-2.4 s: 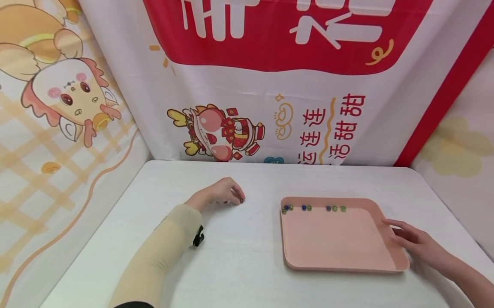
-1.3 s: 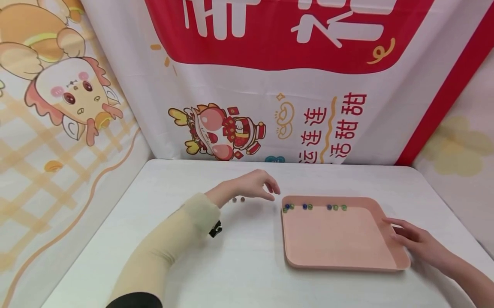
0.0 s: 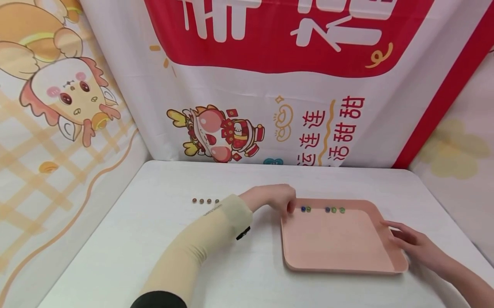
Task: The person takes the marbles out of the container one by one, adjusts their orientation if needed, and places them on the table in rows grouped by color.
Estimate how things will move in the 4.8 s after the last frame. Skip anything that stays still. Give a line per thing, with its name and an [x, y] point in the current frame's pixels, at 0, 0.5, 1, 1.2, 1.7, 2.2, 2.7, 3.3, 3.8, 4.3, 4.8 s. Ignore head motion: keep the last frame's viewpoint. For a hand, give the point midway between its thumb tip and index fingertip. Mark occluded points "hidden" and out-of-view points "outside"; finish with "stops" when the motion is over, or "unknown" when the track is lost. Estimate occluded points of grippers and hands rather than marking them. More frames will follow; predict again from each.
green glass marble: hidden hidden hidden hidden [283, 205] [264, 215] [236, 211] [195, 203] [190, 209] stops
left hand: [285, 215] [285, 218] [288, 214] [288, 207] [280, 203] [262, 213] [234, 211] [193, 204] [187, 209] stops

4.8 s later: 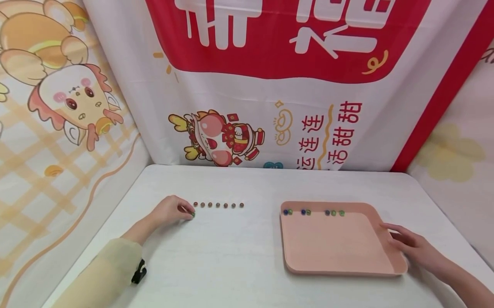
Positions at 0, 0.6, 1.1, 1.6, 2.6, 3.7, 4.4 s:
left hand: [190, 215] [184, 206] [217, 205] [252, 210] [282, 207] [289, 213] [291, 213]

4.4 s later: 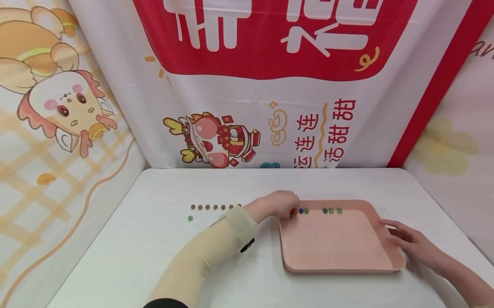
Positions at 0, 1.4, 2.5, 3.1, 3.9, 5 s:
green glass marble: [292, 214] [285, 208] [236, 204] [202, 207] [196, 216] [197, 218]
left hand: [288, 213] [284, 210] [234, 205] [200, 207] [193, 216] [194, 218]

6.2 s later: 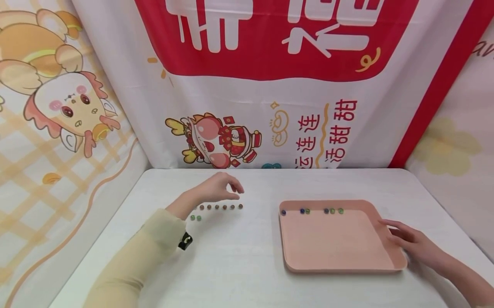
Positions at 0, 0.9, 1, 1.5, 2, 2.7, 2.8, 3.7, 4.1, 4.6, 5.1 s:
green glass marble: [307, 210] [307, 210] [307, 210] [307, 210] [308, 211] [306, 214] [306, 214] [300, 212] [288, 211] [263, 212] [240, 208]
left hand: [238, 196] [288, 205] [292, 205] [304, 211] [305, 212] [304, 215] [304, 215] [298, 214] [287, 213] [261, 213] [239, 209]

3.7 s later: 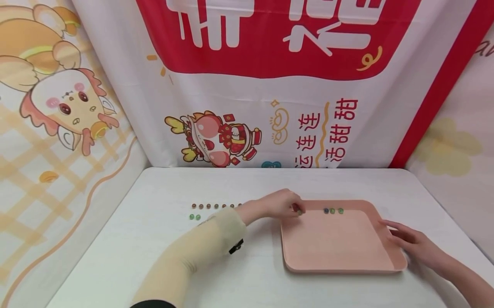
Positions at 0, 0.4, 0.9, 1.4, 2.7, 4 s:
green glass marble: [299, 211] [288, 210] [263, 211] [240, 207] [206, 212] [205, 217]
left hand: [298, 214] [287, 212] [261, 212] [239, 208] [204, 213] [202, 217]

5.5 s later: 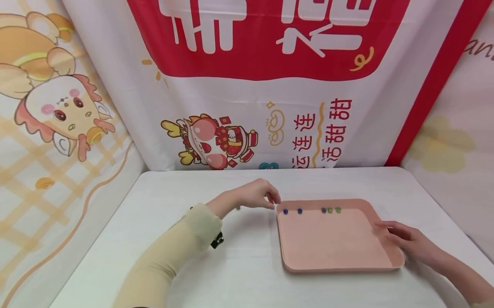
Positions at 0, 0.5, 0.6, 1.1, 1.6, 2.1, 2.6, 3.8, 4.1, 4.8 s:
green glass marble: [330, 210] [330, 210] [330, 210] [330, 210] [330, 210] [326, 219] [327, 220] [288, 211] [271, 210] [228, 206]
left hand: [274, 206] [300, 204] [307, 204] [329, 209] [325, 213] [323, 218] [322, 218] [287, 213] [270, 212] [226, 206]

